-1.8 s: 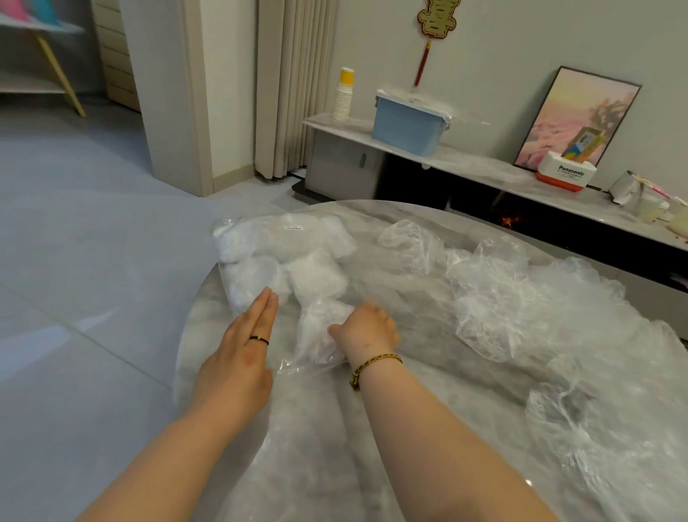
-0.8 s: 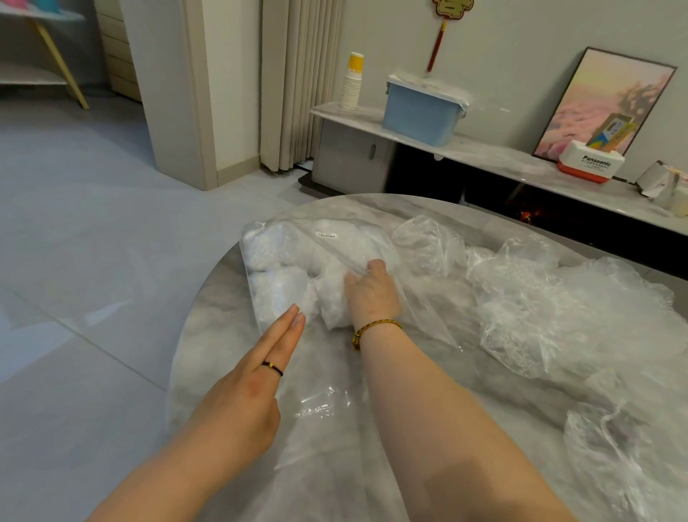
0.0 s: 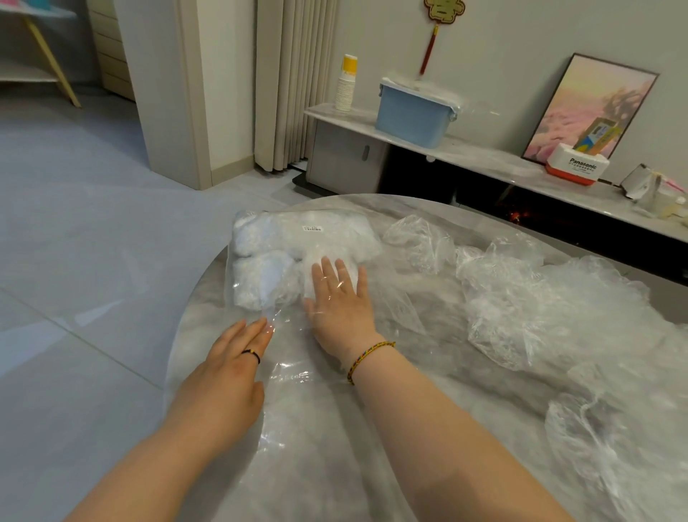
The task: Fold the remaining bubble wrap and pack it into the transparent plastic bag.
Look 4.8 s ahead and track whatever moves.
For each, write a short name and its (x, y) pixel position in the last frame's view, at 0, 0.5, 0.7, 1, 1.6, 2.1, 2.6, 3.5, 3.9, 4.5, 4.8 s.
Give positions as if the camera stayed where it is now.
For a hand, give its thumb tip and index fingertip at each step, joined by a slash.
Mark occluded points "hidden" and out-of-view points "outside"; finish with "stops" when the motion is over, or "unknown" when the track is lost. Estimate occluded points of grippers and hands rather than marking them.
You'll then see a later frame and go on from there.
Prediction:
transparent plastic bag: (312, 291) (313, 292) (318, 293) (323, 302) stops
clear elastic-edged plastic wrap: (589, 441) (589, 441) (589, 441) (589, 441) (611, 470) (440, 475) (444, 480) (435, 486) (429, 498) (437, 486) (434, 477)
clear elastic-edged plastic wrap: hidden hidden hidden hidden hidden outside (642, 488) (670, 509) stops
left hand: (260, 361)/(265, 296) (264, 346)/(270, 315) (271, 349)/(277, 328) (367, 438)/(361, 427) (414, 515)/(426, 443) outside outside outside (391, 498)/(385, 512) outside/(420, 502) outside
right hand: (306, 290)/(316, 255) (326, 353)/(313, 333) (423, 399)/(407, 392) outside/(591, 520) (630, 514)/(603, 508) outside (593, 504)/(573, 493) outside outside outside/(453, 513) outside

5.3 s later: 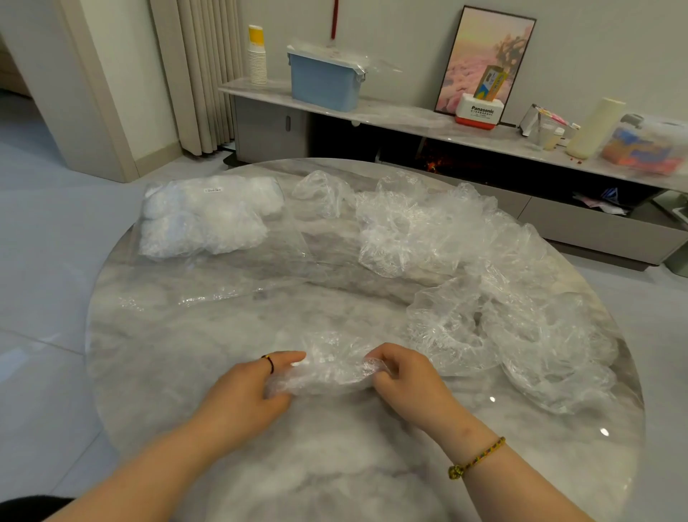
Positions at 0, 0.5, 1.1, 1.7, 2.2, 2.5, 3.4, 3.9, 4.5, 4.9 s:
clear elastic-edged plastic wrap: (328, 364) (326, 382) (323, 372) (321, 371) (331, 377) (326, 374) (319, 392) (335, 356) (317, 381) (317, 384)
left hand: (295, 377)/(311, 350) (298, 337)/(296, 311) (322, 377)/(308, 393) (333, 387)/(294, 340) (305, 350)/(285, 321) (315, 344)/(301, 308) (327, 354)/(321, 349) (343, 363)/(322, 330) (297, 368)/(311, 352) (299, 432)/(318, 392)
right hand: (375, 369)/(361, 367) (370, 373)/(364, 382) (345, 370)/(342, 344) (335, 370)/(347, 364) (372, 367)/(386, 340) (373, 357)/(371, 362) (318, 376)/(321, 365) (335, 371)/(327, 357) (342, 386)/(333, 373) (325, 405)/(331, 408)

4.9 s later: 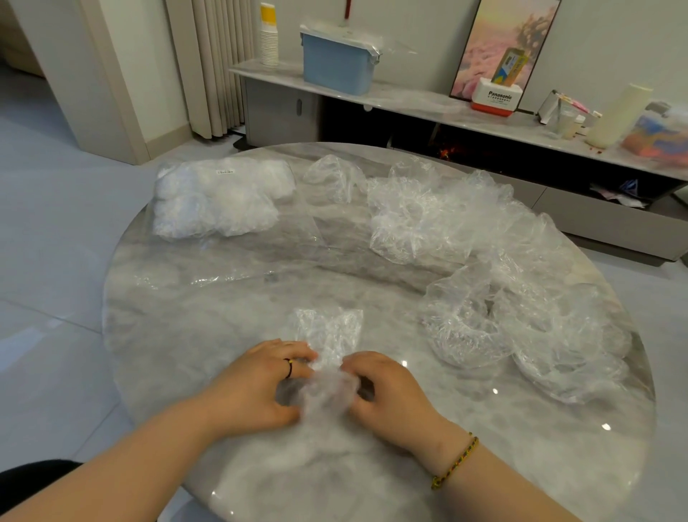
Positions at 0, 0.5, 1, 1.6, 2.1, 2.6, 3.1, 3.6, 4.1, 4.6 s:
clear elastic-edged plastic wrap: (328, 366) (335, 355) (333, 360) (332, 369) (329, 363) (331, 361) (335, 373) (348, 332) (316, 346) (248, 300)
left hand: (310, 411)/(328, 374) (323, 351)/(308, 365) (310, 336)/(298, 325) (318, 370)/(313, 359) (317, 365)/(332, 306) (323, 352)/(316, 309) (327, 363)/(332, 348) (336, 349)/(340, 340) (308, 323)/(312, 325) (238, 268)/(241, 240)
right hand: (335, 387)/(341, 389) (339, 355)/(350, 346) (346, 351)/(358, 321) (352, 364)/(338, 320) (334, 357)/(337, 374) (337, 384)/(341, 318) (318, 361)/(351, 281) (351, 331)/(353, 326) (334, 347)/(335, 341) (296, 235)/(304, 202)

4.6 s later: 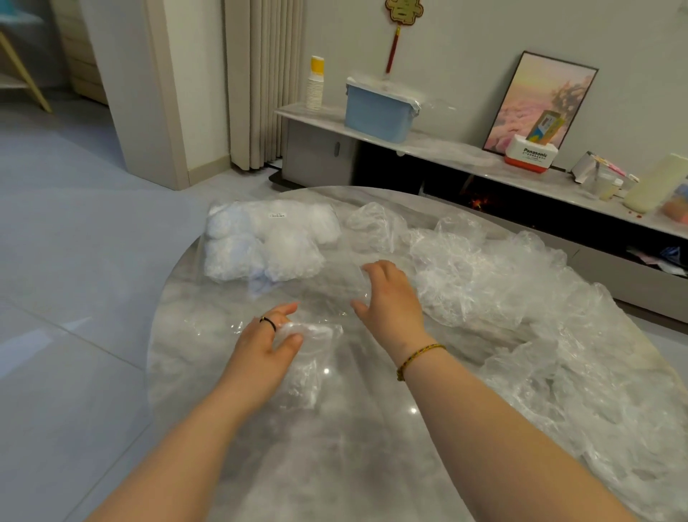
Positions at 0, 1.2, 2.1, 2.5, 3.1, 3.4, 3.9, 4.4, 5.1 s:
transparent plastic bag: (271, 266) (260, 307) (272, 325) (270, 326) (270, 327) (271, 327) (271, 320) (266, 311) (272, 295)
clear elastic-edged plastic wrap: (303, 361) (312, 380) (346, 314) (342, 317) (341, 321) (348, 319) (342, 302) (357, 293) (357, 293)
left hand: (297, 326)/(301, 295) (307, 355)/(314, 358) (351, 304)/(334, 303) (340, 308)/(318, 292) (327, 332)/(328, 345) (336, 361)/(349, 324) (334, 341)/(343, 311) (343, 392)/(331, 355) (368, 461)/(368, 446)
right hand: (352, 292)/(362, 257) (348, 337)/(339, 331) (354, 346)/(344, 344) (351, 354)/(338, 348) (361, 343)/(347, 338) (363, 338)/(350, 330) (349, 369)/(348, 367) (363, 331)/(365, 297) (513, 421)/(507, 430)

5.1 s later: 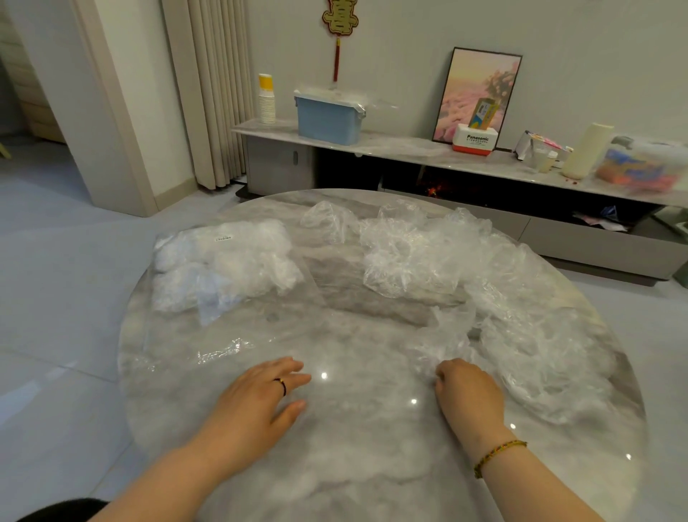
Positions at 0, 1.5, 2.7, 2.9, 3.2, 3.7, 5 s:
clear elastic-edged plastic wrap: (449, 344) (346, 391) (352, 387) (349, 389) (345, 389) (346, 379) (357, 403)
left hand: (303, 405)/(311, 399) (293, 447)/(282, 461) (350, 403)/(334, 413) (349, 403)/(330, 408) (351, 403)/(329, 370) (339, 470)/(339, 419) (343, 392)/(335, 403)
right hand: (439, 364)/(436, 373) (386, 453)/(383, 450) (364, 387)/(361, 367) (353, 401)/(354, 402) (351, 410)/(356, 407) (370, 417)/(354, 423) (381, 382)/(385, 354)

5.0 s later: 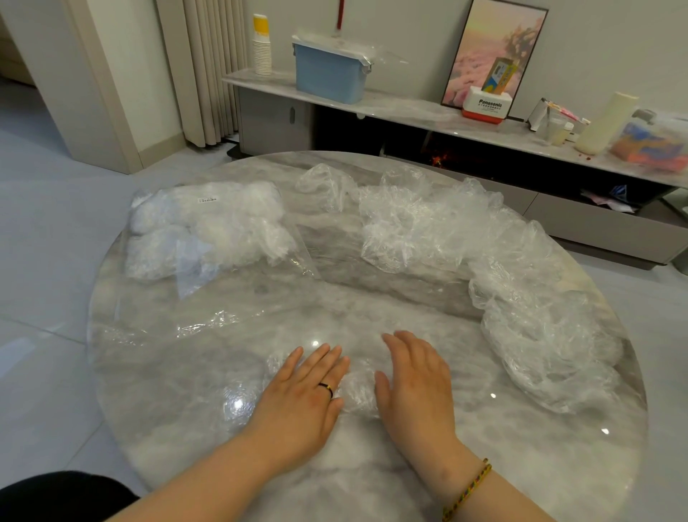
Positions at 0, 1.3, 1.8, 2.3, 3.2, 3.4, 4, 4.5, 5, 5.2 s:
clear elastic-edged plastic wrap: (349, 385) (325, 417) (322, 426) (334, 414) (336, 393) (333, 389) (333, 369) (343, 367) (342, 367) (337, 372)
left hand: (336, 374)/(326, 382) (317, 376)/(316, 356) (322, 384)/(308, 379) (341, 392)/(323, 389) (324, 403)/(345, 391) (319, 417)/(335, 389) (319, 363)/(309, 353) (337, 394)/(332, 369) (338, 386)/(349, 330) (335, 392)/(346, 329)
right hand: (377, 365)/(383, 334) (384, 369)/(391, 343) (365, 371)/(374, 374) (360, 378)/(375, 365) (346, 400)/(337, 393) (342, 410)/(341, 413) (352, 354)/(355, 362) (350, 355)/(365, 324) (352, 354)/(363, 334) (353, 357)/(361, 351)

